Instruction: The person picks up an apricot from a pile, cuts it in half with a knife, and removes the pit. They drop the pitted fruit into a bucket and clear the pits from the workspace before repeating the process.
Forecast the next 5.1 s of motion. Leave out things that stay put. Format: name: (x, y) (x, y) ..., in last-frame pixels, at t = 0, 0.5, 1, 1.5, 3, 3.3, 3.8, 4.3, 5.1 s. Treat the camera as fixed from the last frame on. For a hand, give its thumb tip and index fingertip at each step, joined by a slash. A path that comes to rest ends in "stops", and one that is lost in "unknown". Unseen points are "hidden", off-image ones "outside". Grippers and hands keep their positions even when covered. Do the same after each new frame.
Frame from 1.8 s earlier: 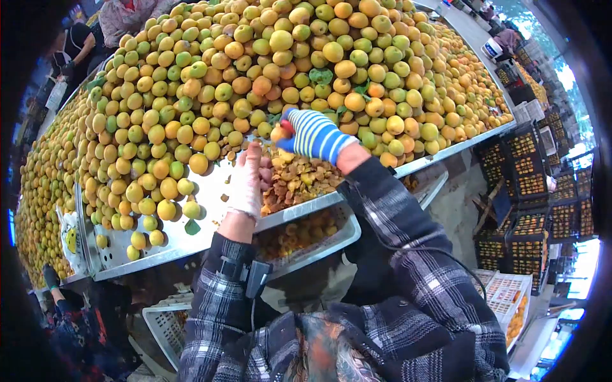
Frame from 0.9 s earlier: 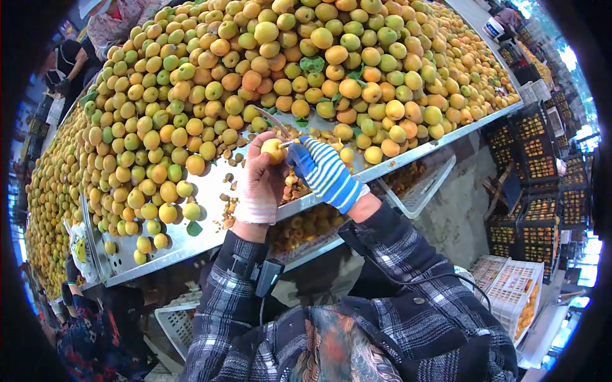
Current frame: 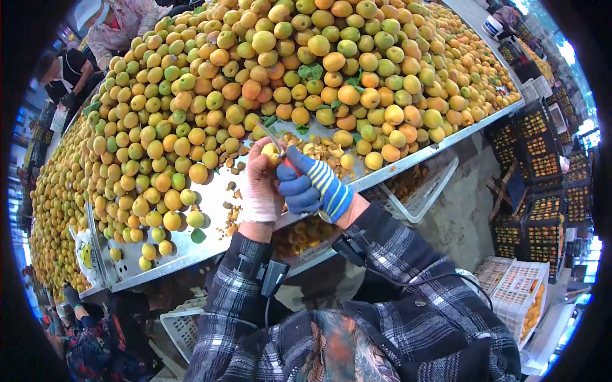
curved knife with red handle: (284, 155) (285, 161) (286, 165) (292, 158) (286, 163) (314, 136) (299, 141) (362, 114) (356, 119)
yellow apricot: (272, 154) (266, 154) (268, 153) (278, 148) (277, 154) (275, 155) (285, 158) (303, 181) (308, 182)
left hand: (263, 158)/(269, 136) (259, 160)/(261, 138) (266, 164)/(258, 133) (257, 147)/(291, 141) (274, 153)/(281, 145) (273, 155)/(274, 144) (279, 157)/(283, 135) (272, 153)/(308, 169) (276, 154)/(300, 159)
right hand: (293, 143)/(298, 173) (284, 169)/(290, 173) (286, 175)/(294, 179) (290, 169)/(304, 165) (287, 175)/(287, 189) (300, 156)/(312, 149) (293, 158)/(304, 152) (337, 117)/(332, 119) (337, 109)/(336, 135)

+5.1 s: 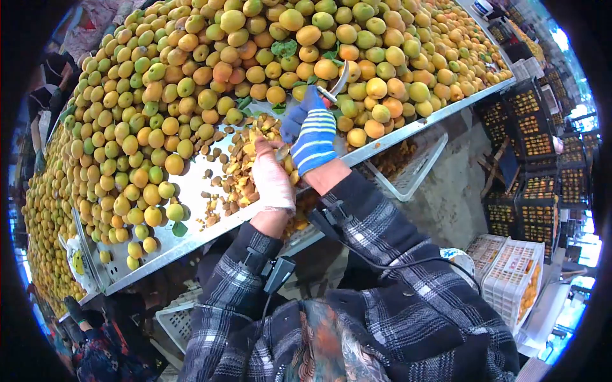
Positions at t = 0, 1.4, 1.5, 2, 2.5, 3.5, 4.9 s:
curved knife with red handle: (333, 94) (313, 67) (321, 53) (451, 114) (471, 264) (370, 84) (262, 124)
yellow apricot: (284, 164) hidden hidden (310, 225) (307, 229) hidden hidden
left hand: (247, 137)/(274, 140) (312, 230)/(304, 217) (312, 231)/(305, 217) (308, 228)/(306, 221) (308, 236)/(311, 223) (316, 237)/(315, 223) (226, 147)/(249, 136)
right hand: (311, 84)/(311, 112) (305, 74)/(315, 71) (310, 66)/(324, 64) (437, 132)/(442, 127) (464, 272)/(466, 265) (375, 89)/(375, 84) (247, 145)/(265, 127)

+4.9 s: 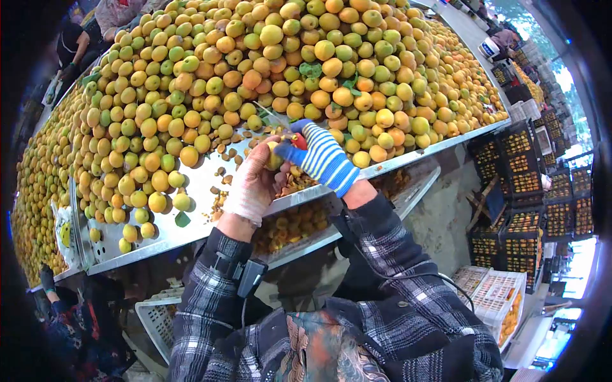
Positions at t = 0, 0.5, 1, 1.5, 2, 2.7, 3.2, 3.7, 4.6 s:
curved knife with red handle: (291, 132) (284, 133) (280, 135) (280, 139) (281, 141) (277, 149) (278, 150) (280, 152) (287, 152)
green apricot: (274, 156) (258, 148) (263, 154) (265, 153) (269, 152) (256, 143) (260, 144) (263, 140) (273, 141)
left hand: (257, 145)/(276, 140) (242, 137)/(264, 137) (247, 140)/(264, 143) (245, 144)/(262, 138) (252, 143)/(262, 137) (237, 135)/(251, 128) (241, 136)/(256, 128) (238, 131)/(268, 129) (284, 146)/(277, 131)
right hand: (276, 147)/(292, 135) (286, 140)/(291, 146) (279, 145)/(283, 147) (279, 150)/(287, 151) (277, 149)/(288, 153) (281, 169)/(277, 156) (280, 162)/(286, 159) (276, 161)/(285, 155) (286, 163)/(297, 162)

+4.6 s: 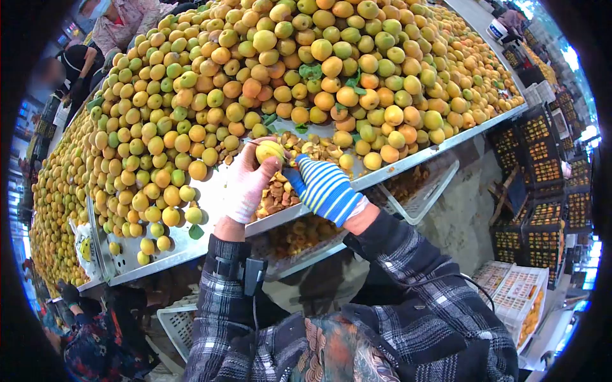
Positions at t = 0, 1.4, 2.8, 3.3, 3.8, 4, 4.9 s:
curved knife with red handle: (289, 161) (283, 164) (295, 150) (285, 162) (290, 170) (289, 169) (311, 141)
green apricot: (270, 153) (263, 153) (283, 159) (278, 162) (281, 169) (279, 168) (273, 157)
left hand: (280, 158)/(275, 141) (263, 148)/(265, 140) (276, 154)/(285, 140) (272, 158)/(285, 143) (275, 168)/(290, 169) (265, 165)/(286, 160) (258, 152)/(269, 141)
right hand: (288, 173)/(300, 170) (280, 171)/(291, 164) (282, 179)/(284, 150) (279, 178)/(283, 153) (284, 182)/(283, 161) (279, 181)/(281, 160) (293, 155)/(301, 149)

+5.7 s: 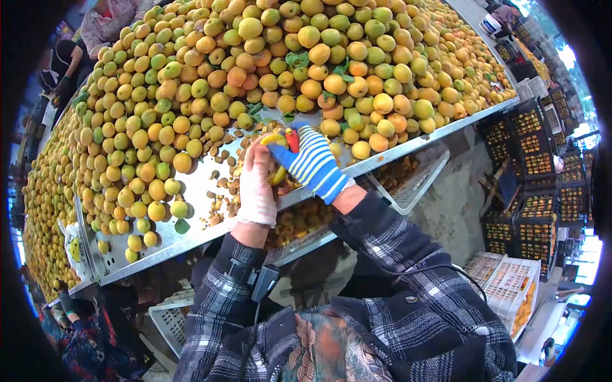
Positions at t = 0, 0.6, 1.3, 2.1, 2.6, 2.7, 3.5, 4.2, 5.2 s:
curved knife with red handle: (290, 132) (349, 109) (339, 115) (351, 105) (342, 104) (344, 104) (383, 100) (343, 107) (302, 125)
green apricot: (274, 153) (289, 177) (292, 175) (295, 173) (296, 175) (297, 175) (297, 171) (299, 181) (268, 162)
left hand: (253, 144)/(271, 139) (264, 146)/(294, 154) (270, 145)/(291, 160) (279, 146)/(293, 162) (281, 146)/(295, 163) (280, 145)/(300, 165) (281, 153)/(301, 148) (282, 148)/(306, 166) (233, 139)/(270, 144)
right hand: (269, 146)/(285, 132) (311, 97)/(307, 119) (305, 108)/(302, 121) (336, 89)/(331, 122) (324, 92)/(327, 124) (328, 91)/(330, 124) (367, 84)/(355, 122) (314, 102)/(310, 120) (270, 131)/(276, 118)

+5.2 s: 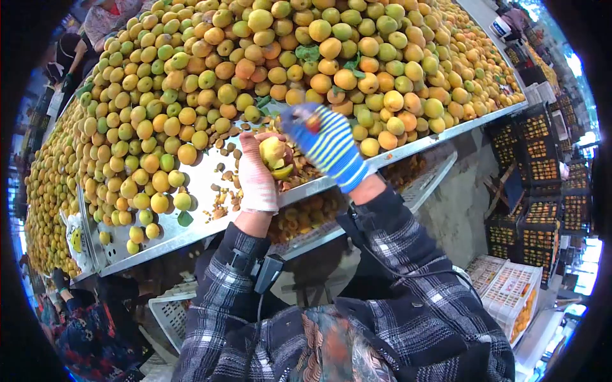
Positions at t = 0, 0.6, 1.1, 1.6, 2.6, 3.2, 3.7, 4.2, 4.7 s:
curved knife with red handle: (312, 118) (334, 108) (331, 98) (322, 107) (278, 132) (274, 141) (274, 136) (275, 149) (278, 149)
small yellow-green apricot: (200, 140) (200, 140) (200, 140) (200, 139) (261, 146) (257, 148) (250, 138) (255, 145) (257, 143)
left hand: (240, 131)/(277, 138) (247, 139)/(260, 141) (313, 237)/(304, 222) (203, 146)/(193, 131) (247, 148)/(265, 129) (258, 151)/(261, 133) (236, 138)/(247, 120) (249, 144)/(247, 117) (265, 138)/(261, 126)
right hand: (278, 124)/(285, 111) (303, 118)/(311, 114) (322, 109)/(329, 111) (310, 115)/(325, 113) (279, 147)/(291, 143) (272, 153)/(287, 153) (280, 149)/(281, 152) (275, 164)/(289, 159) (277, 161)/(291, 159)

